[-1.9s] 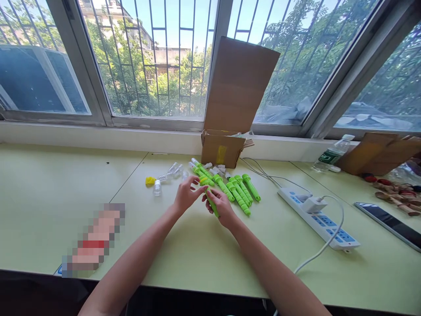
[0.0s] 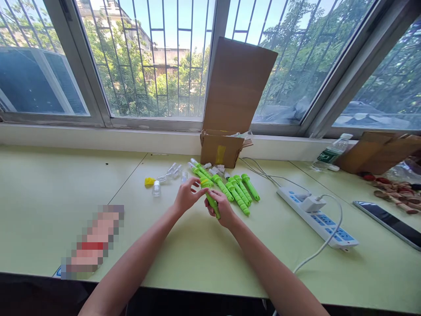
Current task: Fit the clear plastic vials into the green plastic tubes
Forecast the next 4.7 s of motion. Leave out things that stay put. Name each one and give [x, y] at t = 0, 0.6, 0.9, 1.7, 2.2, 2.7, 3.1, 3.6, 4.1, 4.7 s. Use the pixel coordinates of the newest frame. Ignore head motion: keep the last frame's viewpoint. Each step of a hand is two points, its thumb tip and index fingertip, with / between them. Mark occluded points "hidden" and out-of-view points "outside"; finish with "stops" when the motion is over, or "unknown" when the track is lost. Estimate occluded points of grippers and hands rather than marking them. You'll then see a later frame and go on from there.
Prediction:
left hand: [207, 191]/[202, 185] [207, 190]/[202, 184] [207, 191]/[202, 185] [207, 191]/[202, 184] [207, 191]/[202, 185] [207, 190]/[202, 183] [207, 190]/[202, 183] [207, 191]/[203, 184] [209, 204]/[210, 199] [207, 193]/[203, 183]

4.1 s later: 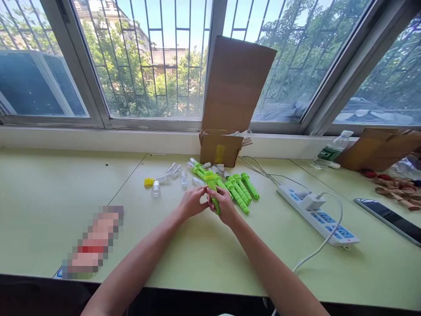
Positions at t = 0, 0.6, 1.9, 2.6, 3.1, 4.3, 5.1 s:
left hand: [209, 204]/[209, 198] [206, 193]/[202, 182] stops

